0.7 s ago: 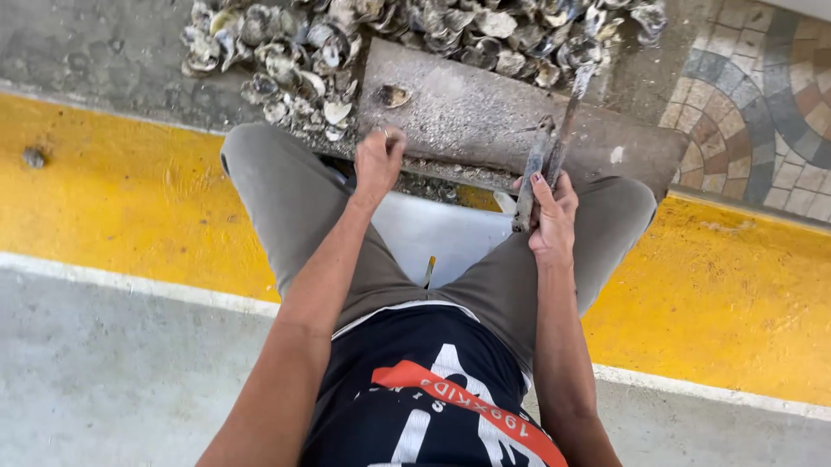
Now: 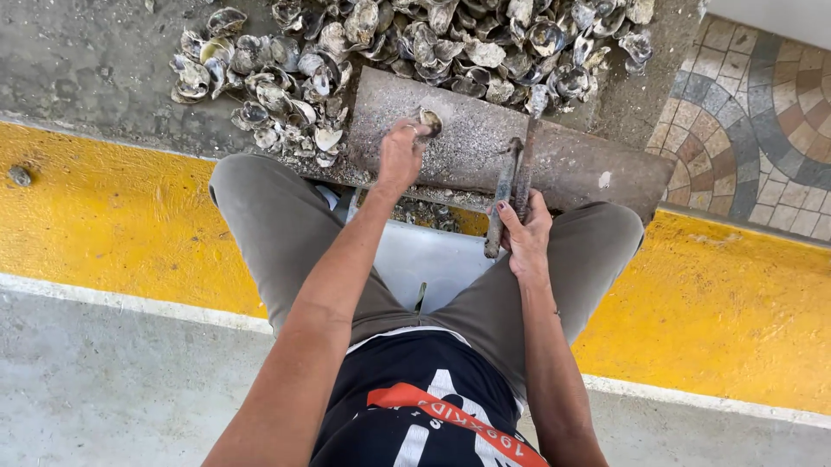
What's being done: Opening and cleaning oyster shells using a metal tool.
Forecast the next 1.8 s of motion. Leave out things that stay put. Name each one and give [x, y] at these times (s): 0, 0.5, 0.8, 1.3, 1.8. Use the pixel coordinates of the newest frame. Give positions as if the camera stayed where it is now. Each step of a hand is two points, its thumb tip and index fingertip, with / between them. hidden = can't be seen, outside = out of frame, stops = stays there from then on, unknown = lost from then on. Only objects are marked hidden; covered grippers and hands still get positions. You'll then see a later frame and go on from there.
small oyster shell: [428, 123] [425, 144] stops
short gray metal tool: [504, 195] [433, 171] [396, 147] [399, 143] [402, 143]
long flat rusty metal bar: [528, 153] [476, 162] [498, 177] [485, 177] [470, 123]
left hand: [416, 146]/[424, 134] [440, 185]/[439, 190] [395, 147]/[400, 163] [400, 141]/[402, 159] [403, 144]/[405, 160]
right hand: [501, 202]/[510, 191] [453, 224]/[470, 204] [479, 221]/[483, 213] [470, 226]/[473, 216] [475, 190]/[490, 154]

